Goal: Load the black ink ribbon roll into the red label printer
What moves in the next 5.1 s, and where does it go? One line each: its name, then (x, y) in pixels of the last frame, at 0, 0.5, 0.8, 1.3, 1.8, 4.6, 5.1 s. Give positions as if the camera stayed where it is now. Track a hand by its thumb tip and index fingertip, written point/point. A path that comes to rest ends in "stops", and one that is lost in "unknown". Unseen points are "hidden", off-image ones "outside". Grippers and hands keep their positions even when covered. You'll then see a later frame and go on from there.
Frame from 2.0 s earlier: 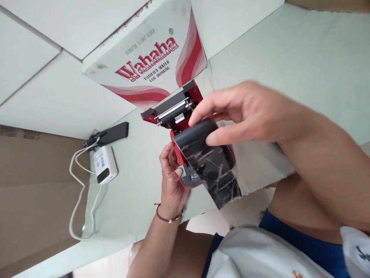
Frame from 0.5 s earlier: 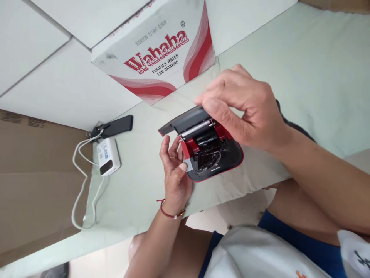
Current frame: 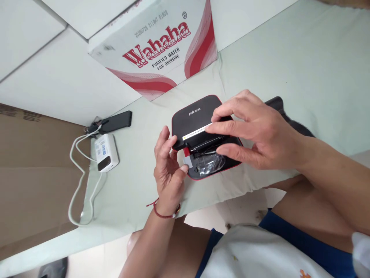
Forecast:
thinner black ink ribbon roll: (208, 160) (214, 162) (213, 163) (206, 159) (206, 159) hidden (245, 127)
left hand: (190, 167)/(174, 139) (191, 170)/(186, 148) (186, 166)/(193, 151) (188, 160)/(190, 150) (189, 163)/(171, 128) unknown
right hand: (219, 148)/(206, 135) (224, 187)/(225, 175) (221, 187)/(227, 174) (222, 132)/(220, 153) (217, 116)/(206, 118) unknown

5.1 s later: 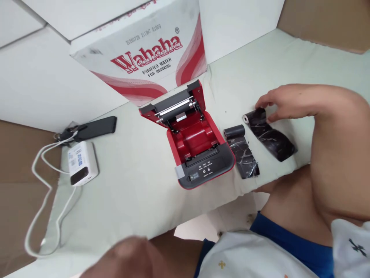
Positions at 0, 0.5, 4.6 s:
thicker black ink ribbon roll: (255, 118) (278, 126) (199, 152)
right hand: (259, 111)/(260, 105) (266, 112)/(260, 116) (201, 144)/(203, 152)

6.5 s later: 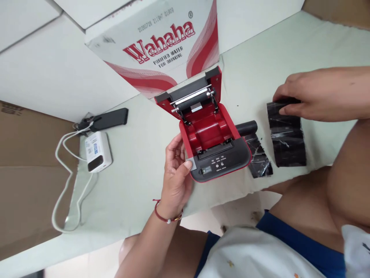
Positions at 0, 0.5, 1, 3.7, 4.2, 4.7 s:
red and black label printer with hinged lid: (208, 133) (207, 132) (206, 132) (212, 140) (209, 139) (205, 131)
thinner black ink ribbon roll: (247, 129) (247, 128) (228, 136) (210, 154) (211, 148) (211, 143)
left hand: (192, 159)/(183, 136) (191, 158)/(183, 137) (191, 158)/(184, 138) (188, 162)/(186, 146) (192, 161)/(165, 124) (195, 159)/(179, 131)

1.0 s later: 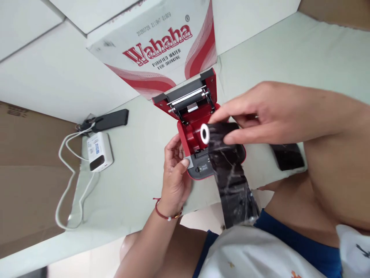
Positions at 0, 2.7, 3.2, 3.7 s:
red and black label printer with hinged lid: (202, 131) (208, 139) (206, 138) (202, 131)
thinner black ink ribbon roll: (221, 134) (206, 152) (208, 146) (209, 142)
left hand: (188, 157)/(182, 137) (186, 160)/(183, 145) (189, 160)/(163, 124) (192, 157)/(177, 131)

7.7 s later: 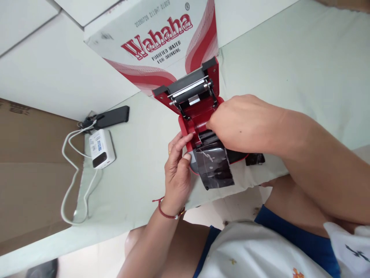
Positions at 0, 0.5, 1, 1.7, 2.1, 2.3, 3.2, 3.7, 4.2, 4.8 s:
red and black label printer with hinged lid: (205, 125) (205, 126) (210, 132) (207, 132) (207, 132) (205, 124) (206, 124) (211, 135) (209, 126) (208, 125)
thinner black ink ribbon roll: (255, 158) (255, 158) (255, 158) (255, 158) (255, 158) (255, 158) (255, 158) (255, 158) (255, 158) (245, 122)
thicker black ink ribbon roll: (212, 139) (211, 133) (211, 133) (211, 133) (210, 133) (209, 133) (209, 130) hidden hidden (273, 126)
left hand: (189, 153)/(190, 137) (189, 153)/(172, 131) (188, 154)/(184, 138) (190, 157)/(189, 137) (194, 155)/(167, 119) (196, 154)/(170, 119) (195, 155)/(181, 130) (198, 158)/(189, 135) (195, 155)/(186, 134) (193, 154)/(185, 133)
right hand: (220, 134)/(219, 140) (197, 91)/(186, 73) (231, 146)/(247, 146) unknown

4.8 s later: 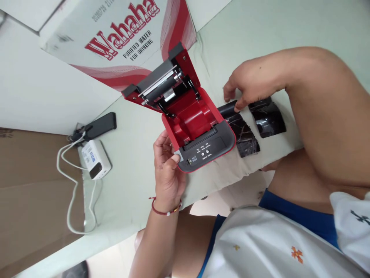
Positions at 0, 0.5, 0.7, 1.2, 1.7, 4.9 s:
thinner black ink ribbon roll: (230, 110) (230, 108) (191, 126) (190, 123) (193, 126) (189, 133)
left hand: (180, 152)/(170, 132) (178, 152)/(169, 134) (178, 151)/(170, 134) (189, 177)/(162, 146) (200, 168)/(201, 153) (180, 151)/(158, 122)
right hand: (237, 104)/(237, 98) (240, 91)/(221, 98) (203, 115)/(196, 117) (208, 117)/(203, 123) (203, 116)/(198, 120) (194, 114)/(197, 126)

